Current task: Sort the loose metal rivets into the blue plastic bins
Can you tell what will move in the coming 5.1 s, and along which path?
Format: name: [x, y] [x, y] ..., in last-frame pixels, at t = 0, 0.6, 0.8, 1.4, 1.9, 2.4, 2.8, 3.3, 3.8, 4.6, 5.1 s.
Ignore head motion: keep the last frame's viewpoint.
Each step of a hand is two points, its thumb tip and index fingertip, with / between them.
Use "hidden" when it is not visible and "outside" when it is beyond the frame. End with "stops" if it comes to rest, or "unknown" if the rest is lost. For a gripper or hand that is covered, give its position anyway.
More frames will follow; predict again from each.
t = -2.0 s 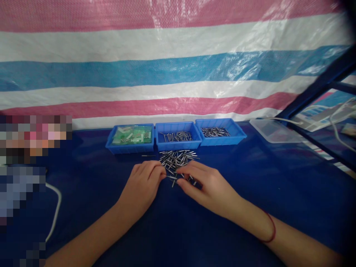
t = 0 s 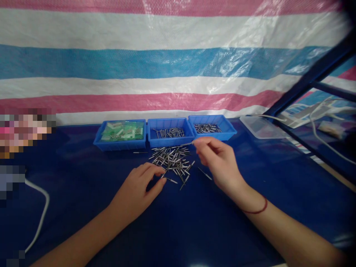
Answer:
slim metal rivet: [172, 180] [172, 180] [168, 177] [166, 175] [161, 175] [194, 133] hidden hidden hidden hidden hidden
slim metal rivet: hidden hidden hidden hidden hidden [170, 177] [172, 178] [169, 175] [175, 159] [175, 164] [179, 164]
left hand: [164, 180]/[166, 176] [161, 178]/[161, 179] [163, 177]/[165, 179] [166, 180]/[167, 180] [162, 178]/[164, 176] [166, 182]/[168, 173] [164, 177]/[165, 179] [163, 177]/[168, 170] [173, 162]/[171, 157] [173, 165]/[175, 165] [172, 168]/[176, 167]
right hand: [196, 142]/[195, 146] [184, 156]/[180, 160] [174, 175]/[169, 169] [170, 177]/[168, 176] [173, 177]/[165, 175] [193, 142]/[187, 143] [191, 146]/[186, 153] [174, 179]/[174, 180] [177, 165]/[172, 165] [177, 168]/[173, 169] [181, 170]/[179, 168]

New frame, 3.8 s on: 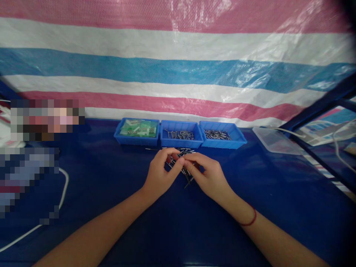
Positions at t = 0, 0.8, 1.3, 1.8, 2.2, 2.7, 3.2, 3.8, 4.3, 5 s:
left hand: [181, 160]/[180, 155] [181, 163]/[183, 163] [179, 165]/[183, 165] [174, 163]/[175, 155] [187, 189]/[193, 182] [185, 182]/[185, 176] [192, 192]/[186, 183] [179, 167]/[176, 169] [181, 165]/[182, 164] [179, 163]/[181, 163]
right hand: [184, 163]/[180, 162] [184, 166]/[180, 166] [188, 168]/[186, 165] [233, 126]/[227, 131] [208, 145]/[205, 136] [191, 162]/[187, 162] [190, 163]/[187, 166] [186, 169]/[183, 170] [184, 165]/[180, 170] [183, 166]/[183, 169]

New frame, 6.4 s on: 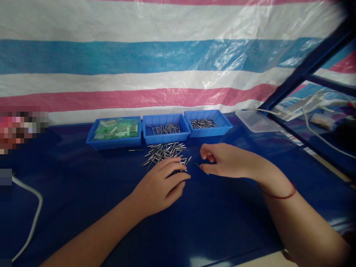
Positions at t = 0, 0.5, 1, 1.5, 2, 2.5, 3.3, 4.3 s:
slim metal rivet: [201, 168] [180, 162] [172, 165] [174, 159] [175, 159] [199, 128] hidden hidden
left hand: [181, 183]/[191, 179] [171, 166]/[170, 153] [168, 166]/[170, 168] [166, 163]/[168, 162] [170, 164]/[173, 164] [169, 163]/[171, 154] [172, 168]/[172, 168] [167, 163]/[167, 164]
right hand: [202, 167]/[204, 162] [183, 164]/[184, 168] [173, 173]/[169, 171] [178, 162]/[177, 159] [179, 159]/[181, 162] [204, 126]/[202, 132] [183, 151]/[181, 154] [174, 165]/[172, 167]

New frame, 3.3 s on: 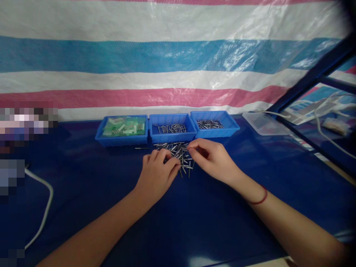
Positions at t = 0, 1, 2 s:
left hand: [178, 167]/[178, 167] [174, 161]/[174, 162] [174, 160]/[176, 161]
right hand: [190, 150]/[188, 153] [181, 164]/[179, 166] [184, 160]/[184, 159]

